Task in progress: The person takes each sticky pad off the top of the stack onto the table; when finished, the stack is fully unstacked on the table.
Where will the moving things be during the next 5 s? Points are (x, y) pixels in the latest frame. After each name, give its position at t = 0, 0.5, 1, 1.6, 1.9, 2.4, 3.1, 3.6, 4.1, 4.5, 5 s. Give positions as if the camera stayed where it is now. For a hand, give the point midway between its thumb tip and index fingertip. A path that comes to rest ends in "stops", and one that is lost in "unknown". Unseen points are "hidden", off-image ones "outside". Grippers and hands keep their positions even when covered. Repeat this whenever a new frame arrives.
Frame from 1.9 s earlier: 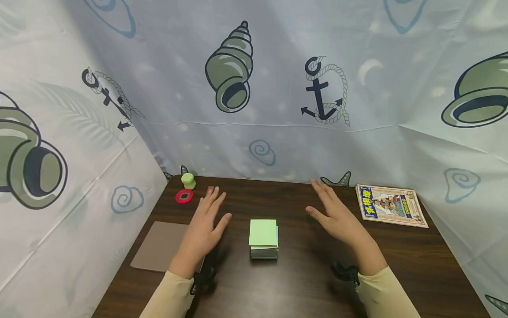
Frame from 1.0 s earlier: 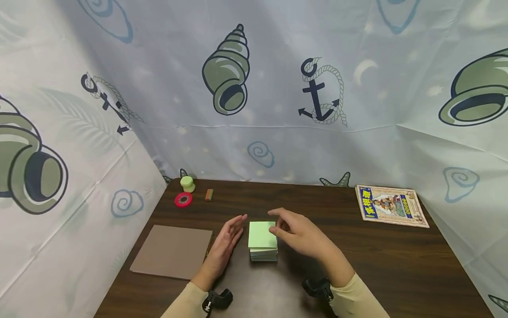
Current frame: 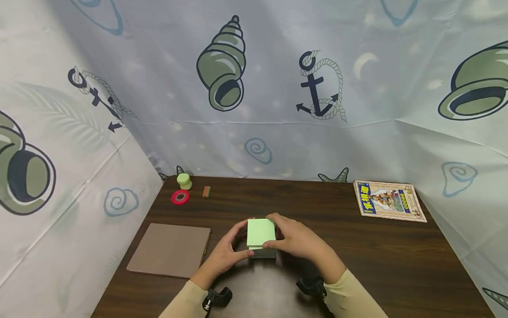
green sticky note pad: (261, 232) (265, 231) (267, 223) (276, 205) (274, 197) (269, 190) (266, 195) stops
right hand: (257, 232) (261, 231) (265, 215) (279, 198) (278, 192) (271, 184) (263, 192) (260, 194) (266, 188) (270, 194) (270, 211)

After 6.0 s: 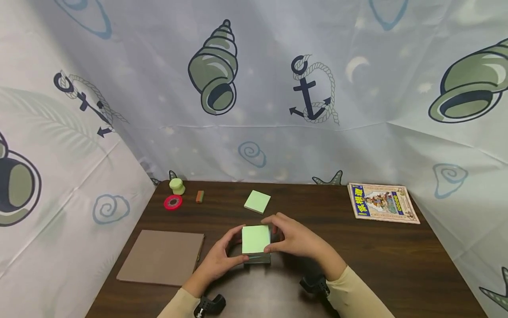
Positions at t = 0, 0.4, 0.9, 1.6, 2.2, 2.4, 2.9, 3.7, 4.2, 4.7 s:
green sticky note pad: (256, 238) (256, 239) (261, 236) (265, 218) (281, 210) (286, 210) (292, 203) (285, 202) stops
right hand: (256, 236) (255, 239) (259, 235) (266, 212) (283, 203) (286, 202) (292, 204) (286, 210) (285, 209) (272, 210)

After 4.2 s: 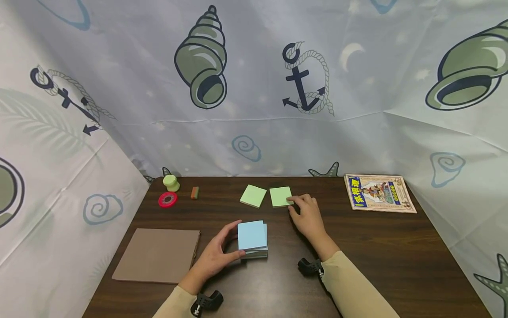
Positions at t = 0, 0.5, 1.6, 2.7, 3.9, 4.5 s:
blue sticky note pad: (251, 235) (251, 235) (251, 234) (261, 229) (298, 204) (310, 194)
right hand: (281, 203) (267, 205) (248, 232) (258, 222) (295, 196) (311, 189)

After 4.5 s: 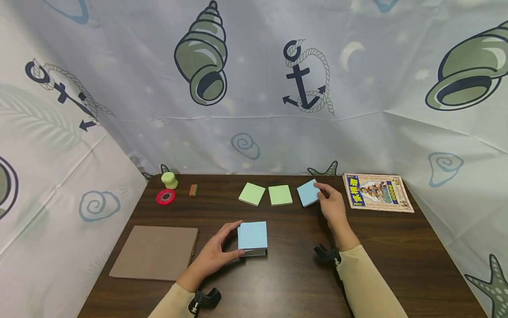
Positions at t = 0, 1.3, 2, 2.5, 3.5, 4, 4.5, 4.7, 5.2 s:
blue sticky note pad: (252, 235) (252, 235) (252, 235) (252, 235) (254, 235) (256, 234) (259, 231) (262, 226) (272, 217)
right hand: (310, 188) (302, 192) (301, 189) (272, 199) (252, 234) (254, 232) (257, 229) (260, 225) (270, 210)

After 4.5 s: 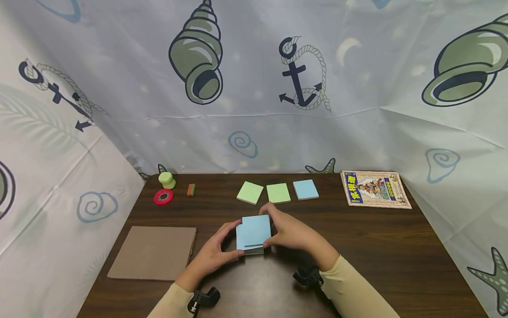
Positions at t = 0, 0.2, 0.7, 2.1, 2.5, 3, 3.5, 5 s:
blue sticky note pad: (256, 230) (260, 225) (270, 215) (332, 187) (333, 190) stops
right hand: (255, 228) (258, 223) (268, 208) (332, 185) (325, 191) (323, 192) (323, 192) (254, 217)

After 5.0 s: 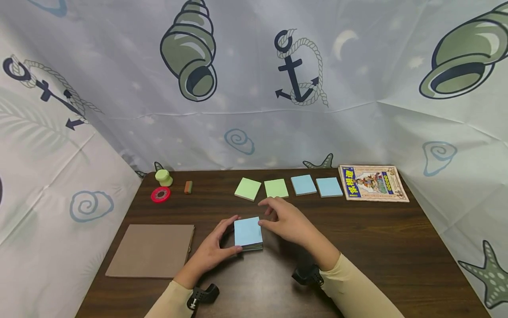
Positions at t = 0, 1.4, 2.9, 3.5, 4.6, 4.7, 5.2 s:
blue sticky note pad: (248, 231) (250, 230) (272, 210) (276, 215) (277, 216) (277, 216) (280, 213)
right hand: (252, 214) (248, 228) (269, 202) (273, 208) (268, 209) (266, 209) (247, 224)

